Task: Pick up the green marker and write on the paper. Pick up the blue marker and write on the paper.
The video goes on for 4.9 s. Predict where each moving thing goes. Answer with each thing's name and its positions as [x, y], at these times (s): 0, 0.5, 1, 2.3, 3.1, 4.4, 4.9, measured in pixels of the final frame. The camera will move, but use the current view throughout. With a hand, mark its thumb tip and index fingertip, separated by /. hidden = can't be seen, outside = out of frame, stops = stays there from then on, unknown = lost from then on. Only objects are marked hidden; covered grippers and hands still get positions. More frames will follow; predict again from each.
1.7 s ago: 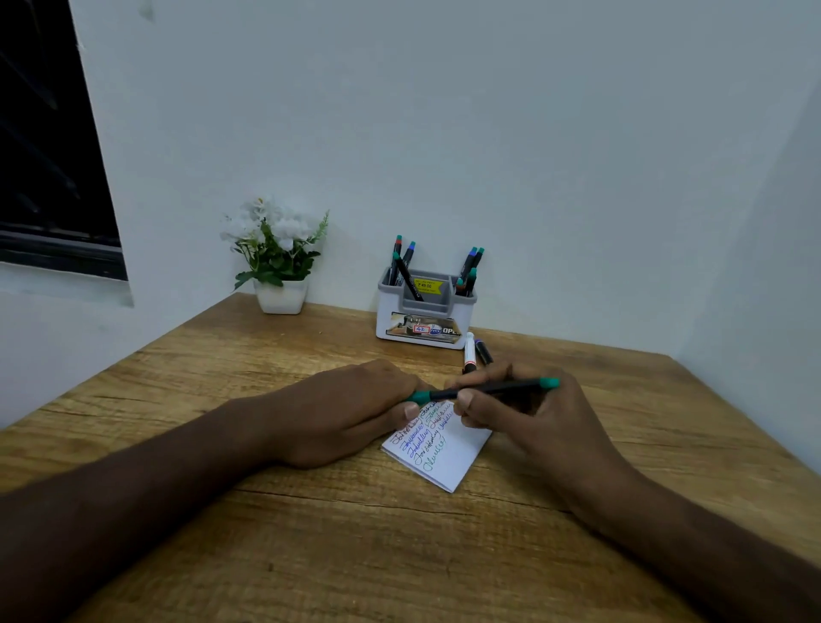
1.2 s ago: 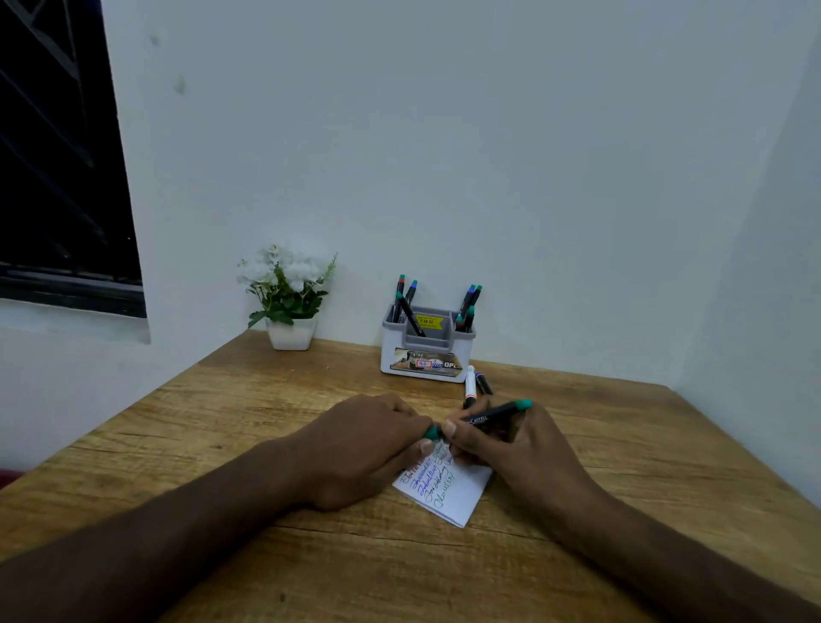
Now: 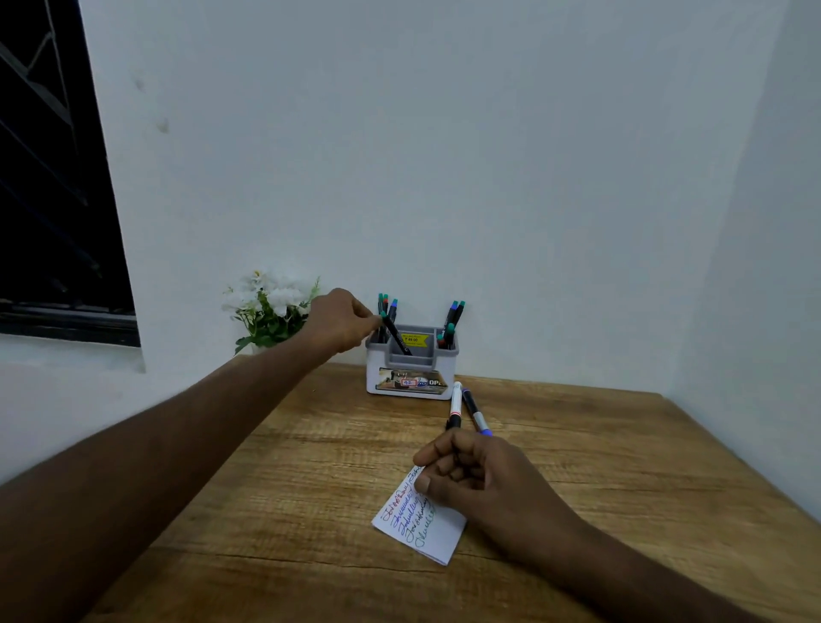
black marker with blue end: [475, 411] [475, 411] [485, 433] [461, 436] [467, 436] [491, 455] [488, 457]
small white note paper: [421, 518] [430, 515] [428, 503] [406, 505] stops
left hand: [379, 318]/[371, 327] [407, 493]/[431, 464] [407, 484]/[441, 450] [424, 451]/[442, 446] [425, 458]/[438, 448] [399, 512]/[422, 454] [398, 510]/[424, 454]
right hand: [421, 480]/[420, 467] [429, 468]/[427, 455] [495, 445]/[513, 451] [435, 440]/[421, 421] [444, 433]/[403, 426] [456, 479]/[441, 475] [454, 476]/[441, 476]

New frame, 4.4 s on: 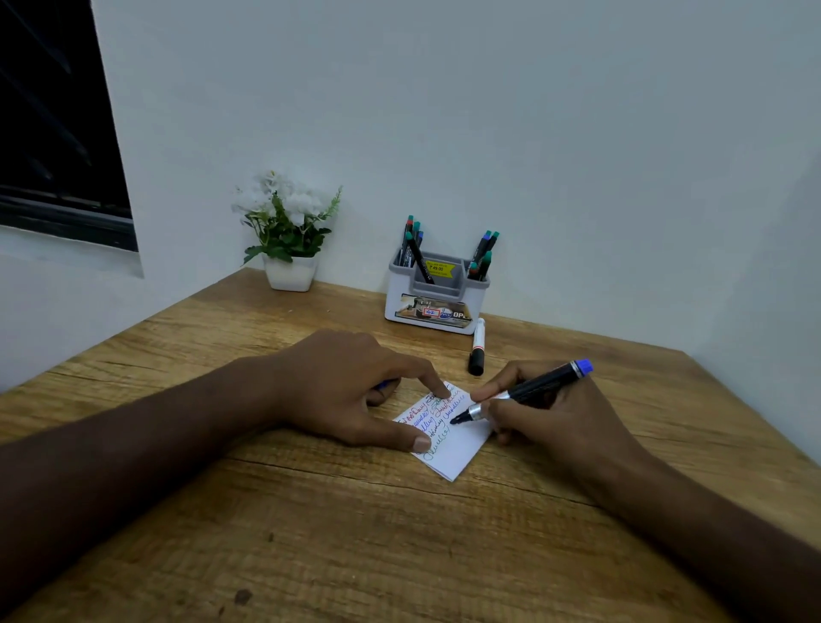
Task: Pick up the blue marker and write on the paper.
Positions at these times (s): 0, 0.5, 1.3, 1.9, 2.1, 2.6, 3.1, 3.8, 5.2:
black marker with blue end: [526, 390] [523, 392] [530, 387] [537, 383] [540, 381] [575, 360] [519, 386] [495, 394] [522, 366]
right hand: [489, 410]/[477, 404] [488, 407]/[477, 405] [494, 398]/[482, 400] [497, 392]/[490, 394] [499, 392]/[492, 393] [527, 361]/[520, 359] [484, 408]/[481, 418] [457, 417]/[464, 428] [503, 363]/[473, 349]

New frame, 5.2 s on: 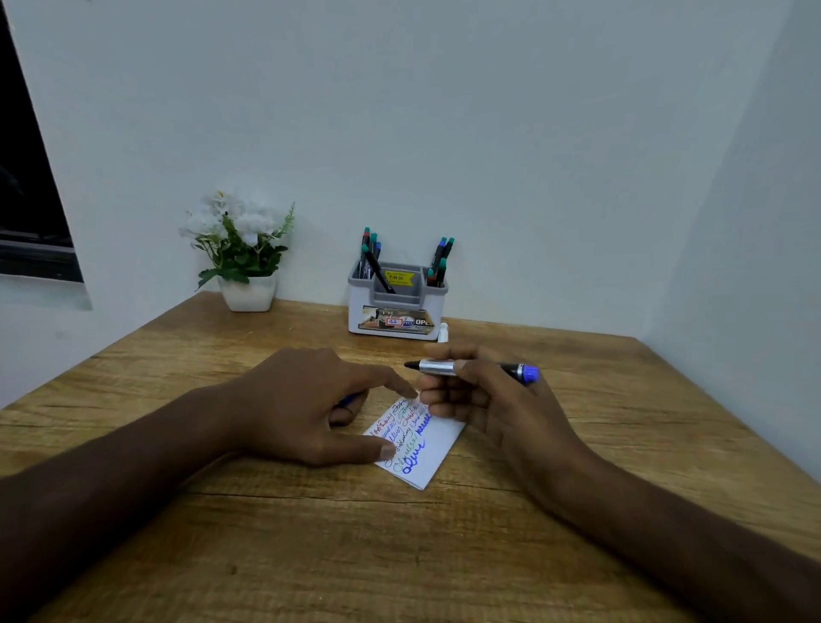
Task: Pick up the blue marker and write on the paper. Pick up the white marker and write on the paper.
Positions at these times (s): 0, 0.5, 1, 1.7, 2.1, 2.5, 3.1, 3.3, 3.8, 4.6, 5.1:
black marker with blue end: [470, 370] [438, 384] [421, 386] [442, 371] [392, 237] [408, 205] [420, 253] stops
white marker: [444, 334] [444, 334] [444, 334] [444, 334] [444, 334] [444, 334] [444, 334] [444, 334] [461, 359] [475, 352] [460, 352]
small white note paper: [414, 438] [417, 440] [421, 448] [433, 452] [421, 433] [423, 430] [424, 430] [416, 430] [424, 430] stops
left hand: [399, 446]/[421, 389] [400, 448]/[412, 317] [406, 452]/[420, 325] [448, 438]/[439, 352] [376, 259]/[401, 269] [407, 219]/[397, 218] [405, 240]/[392, 215] [412, 386]/[421, 371] [417, 424]/[439, 376] [444, 382]/[475, 341] [430, 380]/[442, 369]
right hand: [460, 367]/[430, 356] [448, 382]/[429, 376] [428, 388]/[417, 377] [416, 364]/[412, 375] [417, 427]/[431, 422] [424, 424]/[431, 417] [425, 425]/[426, 418] [431, 418]/[423, 415] [472, 365]/[469, 358] [445, 364]/[438, 366] [424, 376]/[409, 381]

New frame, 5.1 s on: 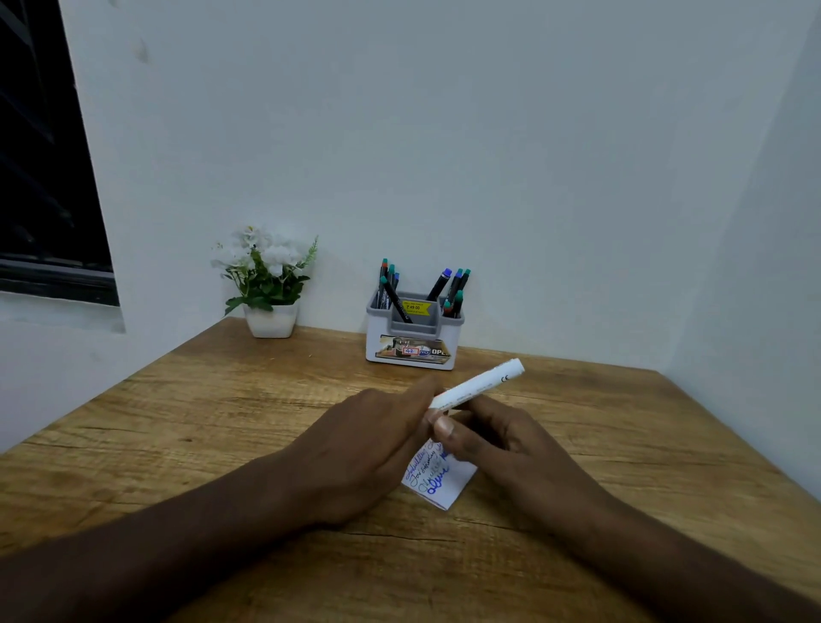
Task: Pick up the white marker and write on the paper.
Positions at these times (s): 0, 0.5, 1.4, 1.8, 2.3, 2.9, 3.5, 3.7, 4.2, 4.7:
white marker: [475, 387] [481, 402] [503, 415] [503, 414] [513, 404] [518, 400] [528, 396] [495, 413] stops
left hand: [446, 415]/[458, 403] [454, 431]/[465, 382] [450, 490]/[444, 422] [451, 491]/[445, 423] [450, 493]/[445, 424] [450, 492]/[447, 423] [442, 465]/[445, 420] stops
right hand: [439, 411]/[424, 414] [466, 393]/[426, 402] [470, 441]/[471, 438] [470, 438]/[472, 436] [484, 430]/[483, 426] [487, 426]/[486, 419] [492, 415]/[497, 422] [457, 433]/[462, 444] [448, 431]/[452, 450] [455, 429]/[460, 442]

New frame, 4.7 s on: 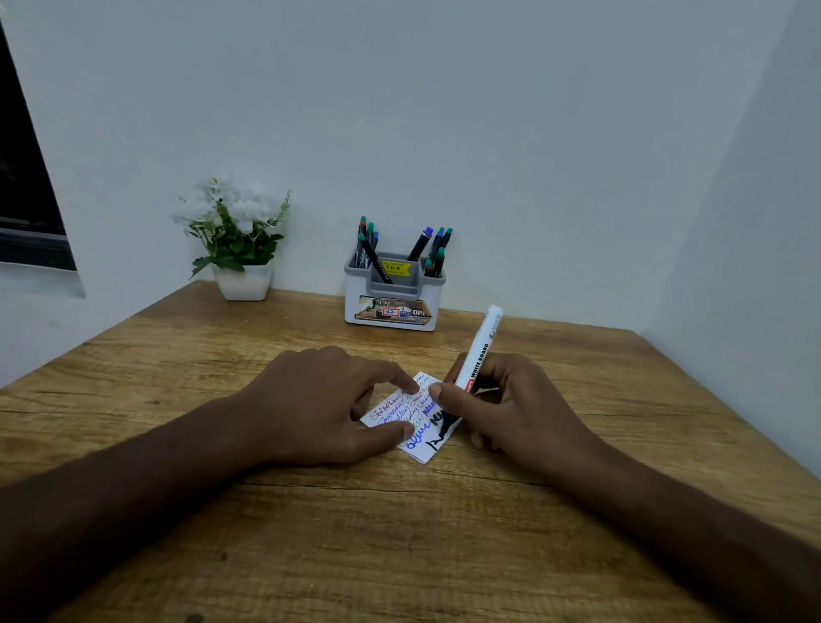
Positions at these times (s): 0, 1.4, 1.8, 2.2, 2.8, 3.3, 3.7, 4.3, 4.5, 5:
white marker: [472, 365] [489, 352] [497, 350] [503, 347] [462, 373] [456, 356] [439, 373] [428, 374] [429, 369] [456, 351]
left hand: [417, 422]/[423, 378] [417, 424]/[425, 379] [419, 422]/[428, 380] [418, 425]/[425, 366] [383, 387]/[387, 361] [396, 389]/[411, 305] [396, 401]/[427, 302] [396, 388]/[425, 320] [394, 382]/[427, 318] [432, 350]/[430, 343]
right hand: [436, 385]/[440, 398] [456, 368]/[463, 386] [466, 362]/[472, 378] [459, 356]/[461, 355] [446, 375]/[429, 365] [453, 356]/[445, 353] [435, 369]/[423, 368] [418, 370]/[408, 362] [418, 360]/[405, 359] [437, 341]/[450, 347]

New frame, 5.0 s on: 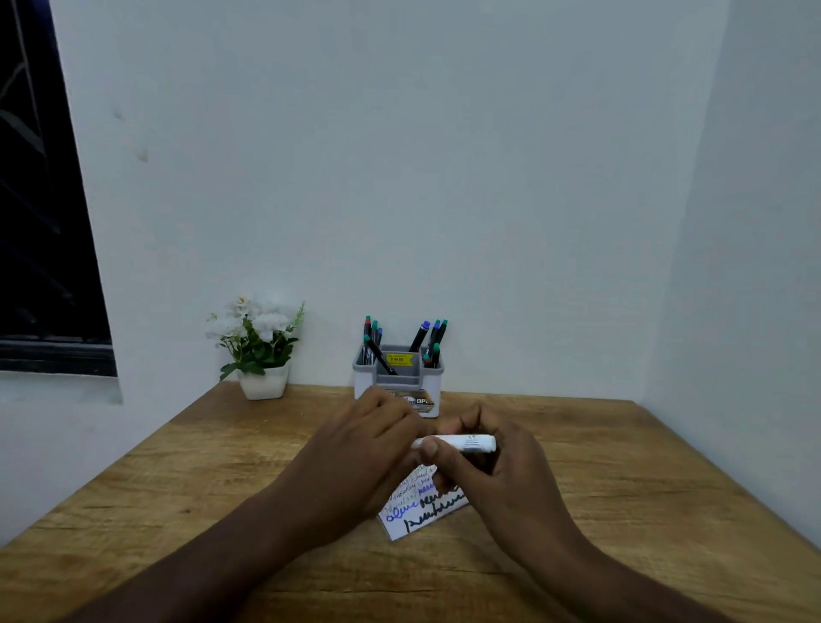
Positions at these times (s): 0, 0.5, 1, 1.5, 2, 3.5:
white marker: [452, 444] [398, 317] [395, 354] [388, 357] stops
small white note paper: [422, 501] [409, 494] [408, 496] [420, 494] [412, 499] [410, 482]
left hand: [427, 448]/[428, 439] [409, 323]/[393, 312] [405, 341]/[386, 307] [378, 510]/[387, 481] [375, 503]/[378, 483] [354, 488]/[348, 453]
right hand: [430, 441]/[443, 444] [426, 476]/[428, 465] [433, 495]/[421, 488] [450, 457]/[434, 443] [452, 484]/[451, 449] [446, 480]/[455, 445]

